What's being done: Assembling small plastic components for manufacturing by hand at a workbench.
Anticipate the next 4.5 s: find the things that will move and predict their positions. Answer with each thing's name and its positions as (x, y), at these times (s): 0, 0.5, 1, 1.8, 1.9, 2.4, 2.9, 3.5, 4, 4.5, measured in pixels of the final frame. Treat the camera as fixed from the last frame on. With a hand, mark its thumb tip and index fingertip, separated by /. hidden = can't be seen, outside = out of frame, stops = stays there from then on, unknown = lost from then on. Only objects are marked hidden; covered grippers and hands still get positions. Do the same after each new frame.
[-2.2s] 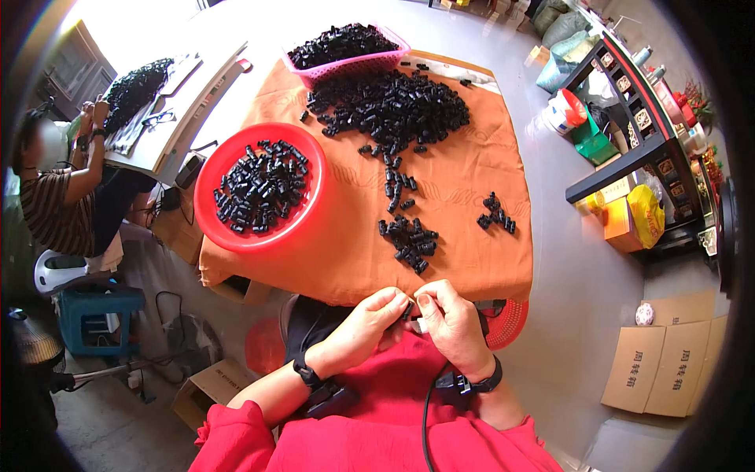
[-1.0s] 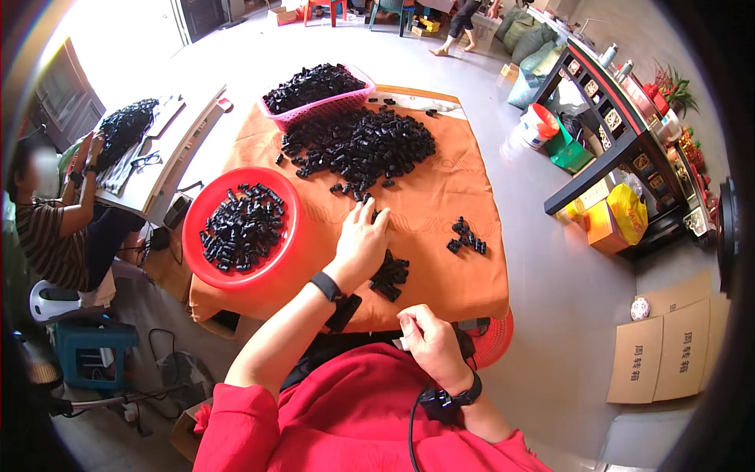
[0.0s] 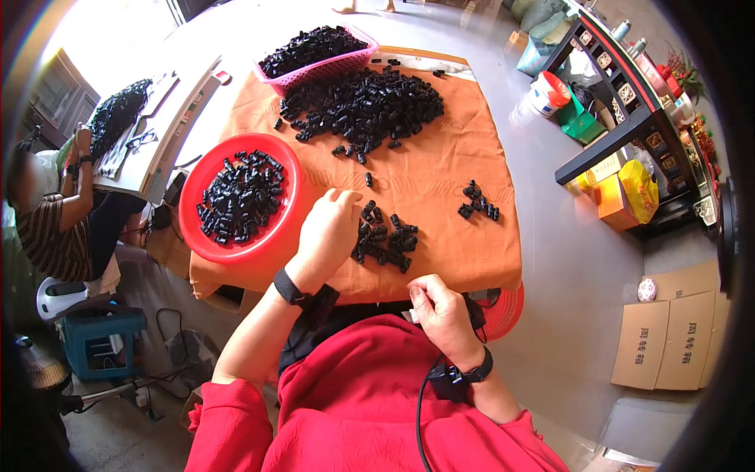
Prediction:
small metal trimming blade: (412, 316) (408, 316) (411, 319) (405, 342) (408, 342) (418, 348) (404, 347) (402, 350) (398, 355) (397, 356)
black plastic connector: (369, 179) (373, 180) (371, 229) (402, 306) (401, 305) (403, 309) (398, 306) (391, 308) (393, 314) (392, 315)
left hand: (359, 208)/(359, 199) (364, 193)/(377, 180) (377, 238)/(370, 223) (386, 302)/(391, 292) (386, 305)/(394, 293) (389, 309)/(399, 293) (380, 295)/(397, 291) (381, 295)/(394, 302) (388, 301)/(401, 309) (387, 303)/(401, 309)
right hand: (413, 291)/(414, 290) (411, 291)/(411, 291) (410, 293)/(411, 291) (402, 319)/(407, 299) (403, 319)/(409, 301) (408, 318)/(407, 310) (400, 319)/(407, 309) (398, 325)/(405, 311) (395, 328)/(397, 298) (395, 328)/(396, 299)

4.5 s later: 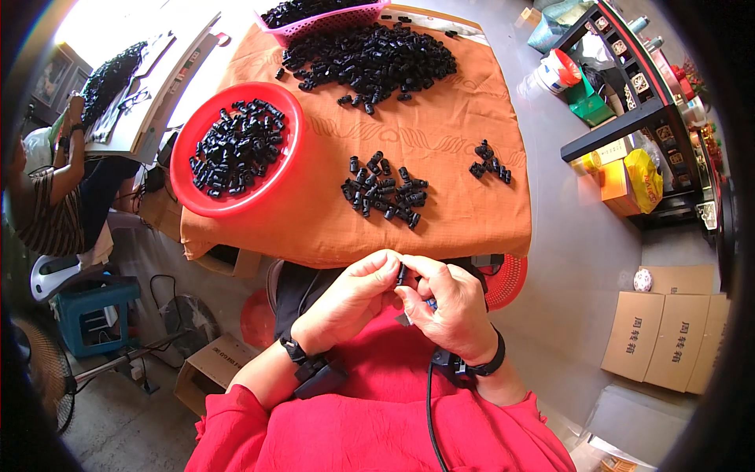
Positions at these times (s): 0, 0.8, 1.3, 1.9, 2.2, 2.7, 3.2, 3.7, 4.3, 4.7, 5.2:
small metal trimming blade: (405, 320) (403, 312) (411, 286) (399, 277) (405, 259) (407, 226) (401, 188) (392, 183) (393, 188) stops
black plastic connector: (401, 274) (400, 267) (397, 268) (397, 264) (405, 244) (406, 210) (401, 180) (392, 176) stops
left hand: (395, 261)/(409, 269) (391, 255)/(404, 261) (388, 254)/(406, 264) (386, 253)/(404, 259) (394, 232)/(411, 244) (392, 198)/(410, 213) (392, 171)/(403, 183) (384, 169)/(395, 178) (383, 165)/(394, 175) (382, 170)/(393, 181) (383, 172)/(393, 182)
right hand: (402, 289)/(406, 256) (403, 283)/(407, 249) (417, 254)/(416, 239) (411, 250)/(408, 226) (418, 231)/(414, 209) (421, 199)/(416, 172) (419, 159)/(414, 139) (405, 165)/(404, 143) (410, 160)/(404, 143) (405, 165)/(403, 148) (403, 166)/(400, 152)

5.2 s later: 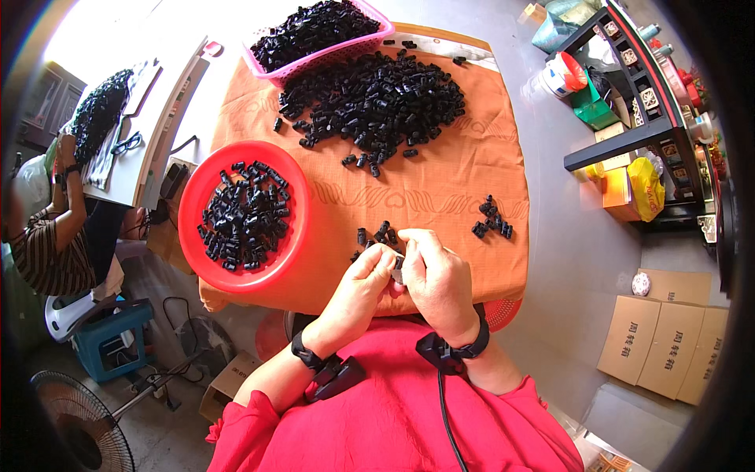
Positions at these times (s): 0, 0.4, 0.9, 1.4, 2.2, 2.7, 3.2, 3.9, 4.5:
small metal trimming blade: (398, 276) (395, 275) (406, 264) (414, 270) (424, 272) (419, 273) (404, 299) (400, 311) (406, 304)
black plastic connector: hidden hidden hidden hidden hidden (368, 269) (389, 263) stops
left hand: (391, 255)/(400, 264) (388, 256)/(394, 267) (394, 256)/(402, 268) (387, 259)/(401, 270) (364, 269)/(366, 273) (367, 279)/(361, 265) (380, 266)/(388, 270) (379, 259)/(390, 263) (380, 260)/(392, 256)
right hand: (409, 250)/(407, 236) (407, 253)/(407, 237) (424, 242)/(422, 225) (424, 244)/(420, 231) (427, 240)/(426, 241) (424, 242)/(422, 242) (397, 269)/(394, 255) (391, 285)/(396, 255) (403, 273)/(403, 257)

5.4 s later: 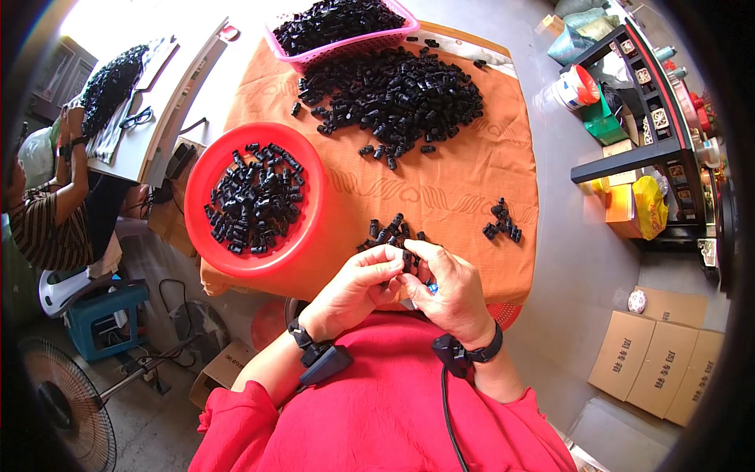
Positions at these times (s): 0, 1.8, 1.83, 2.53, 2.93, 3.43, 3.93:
small metal trimming blade: (408, 303) (399, 273) (399, 273) (448, 246) (402, 279) (399, 275) (414, 263)
black plastic connector: (408, 261) (400, 261) (400, 261) (394, 273) (394, 265) (398, 264) (395, 270)
right hand: (402, 279)/(412, 245) (414, 248)/(414, 226) (414, 248)/(414, 226) (460, 232)/(462, 205) (418, 254)/(416, 232) (414, 257)/(413, 234) (427, 247)/(427, 226)

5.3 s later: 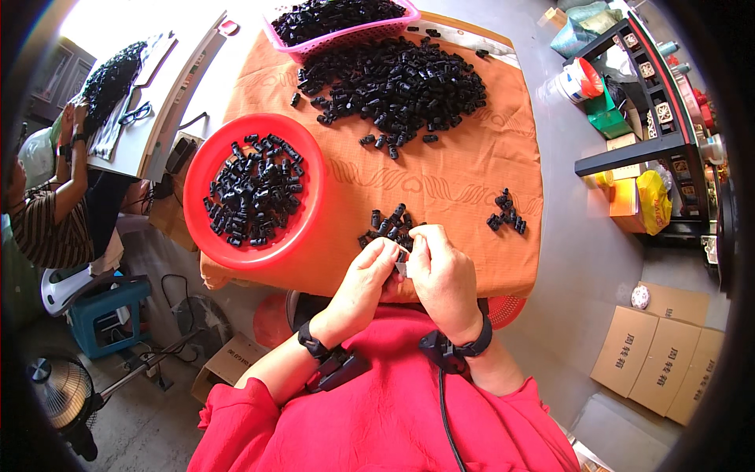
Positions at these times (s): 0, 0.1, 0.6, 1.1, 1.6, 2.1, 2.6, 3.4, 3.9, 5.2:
small metal trimming blade: (403, 268) (402, 269) (402, 269) (401, 271) (400, 271) (420, 265) (402, 285) (434, 269) (432, 270) (424, 297)
black plastic connector: hidden hidden hidden hidden hidden hidden hidden (364, 243) (367, 244) (409, 263)
left hand: (393, 248)/(401, 258) (393, 248)/(400, 258) (393, 248)/(400, 259) (394, 248)/(399, 258) (392, 248)/(398, 260) (392, 251)/(401, 265) (390, 248)/(396, 261) (251, 181)/(237, 157) (362, 250)/(366, 241) (397, 251)/(407, 260)

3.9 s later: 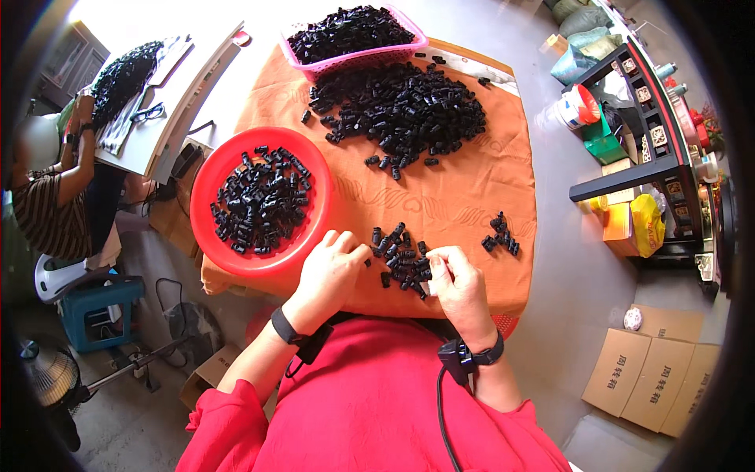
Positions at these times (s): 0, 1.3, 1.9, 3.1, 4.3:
small metal trimming blade: (428, 287) (420, 311) (409, 319) (417, 307) (404, 292)
black plastic connector: (367, 260) (408, 278) (411, 283) (407, 284) (405, 280)
left hand: (362, 265)/(366, 257) (397, 267)/(405, 275) (398, 271)/(407, 274) (401, 272)/(416, 281) (396, 268)/(410, 277)
right hand: (434, 259)/(431, 258) (416, 282)/(415, 268) (404, 298)/(410, 265) (419, 274)/(415, 266) (415, 267)/(416, 261)

